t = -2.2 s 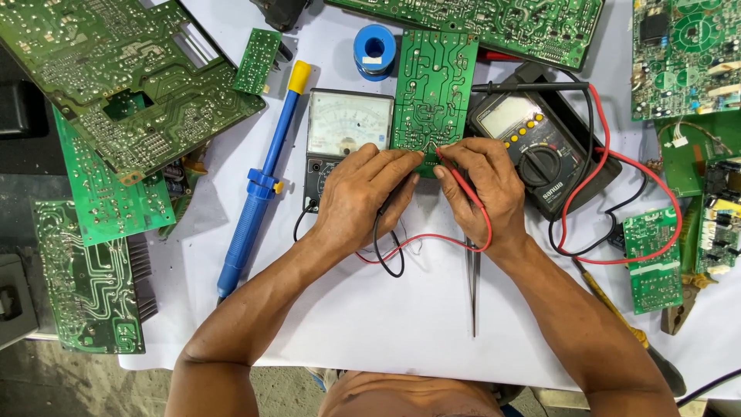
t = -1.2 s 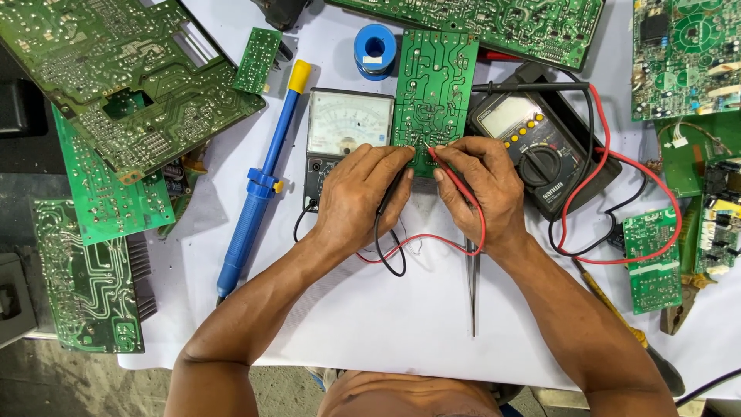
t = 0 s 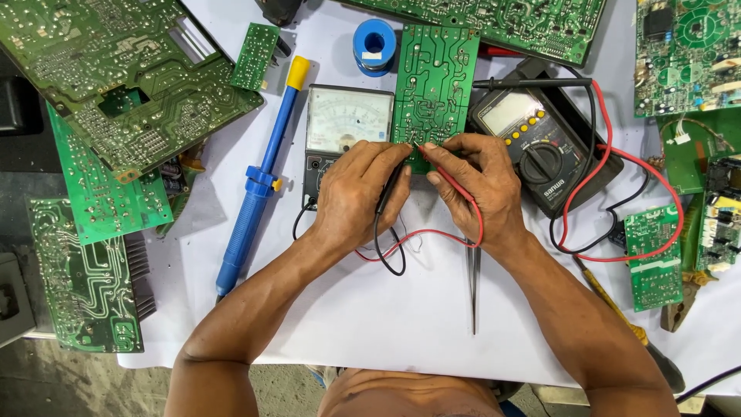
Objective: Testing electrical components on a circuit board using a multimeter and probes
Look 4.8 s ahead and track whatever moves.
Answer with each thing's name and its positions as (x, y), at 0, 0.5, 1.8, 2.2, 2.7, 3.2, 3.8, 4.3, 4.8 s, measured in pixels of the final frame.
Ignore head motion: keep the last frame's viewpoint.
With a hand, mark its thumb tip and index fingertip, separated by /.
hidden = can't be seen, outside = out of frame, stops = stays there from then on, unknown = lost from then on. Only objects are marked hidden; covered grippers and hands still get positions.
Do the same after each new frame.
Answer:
red multimeter test probe: (446, 175) (445, 176) (446, 172) (448, 172) (448, 174) (450, 174) (459, 172) (460, 171) (465, 171)
right hand: (433, 171)/(427, 145) (434, 171)/(429, 145) (435, 168)/(429, 144) (436, 169)/(431, 145) (437, 169)/(432, 146) (437, 170)/(436, 145) (445, 164)/(443, 143) (450, 163)/(447, 144) (452, 162)/(451, 143)

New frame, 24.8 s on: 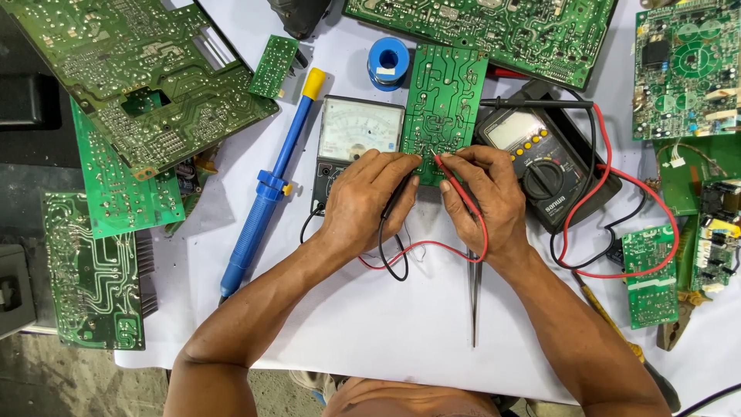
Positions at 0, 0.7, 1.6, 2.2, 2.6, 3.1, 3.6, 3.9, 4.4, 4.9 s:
black multimeter test probe: (396, 195) (397, 196) (395, 196) (397, 195) (395, 193) (395, 193) (404, 206) (428, 224) (399, 222) (399, 222)
left hand: (417, 178)/(422, 161) (418, 176)/(423, 161) (418, 176)/(424, 164) (417, 174)/(422, 159) (416, 174)/(424, 160) (417, 172)/(423, 159) (435, 191)/(433, 172) (395, 219)/(442, 179) outside outside

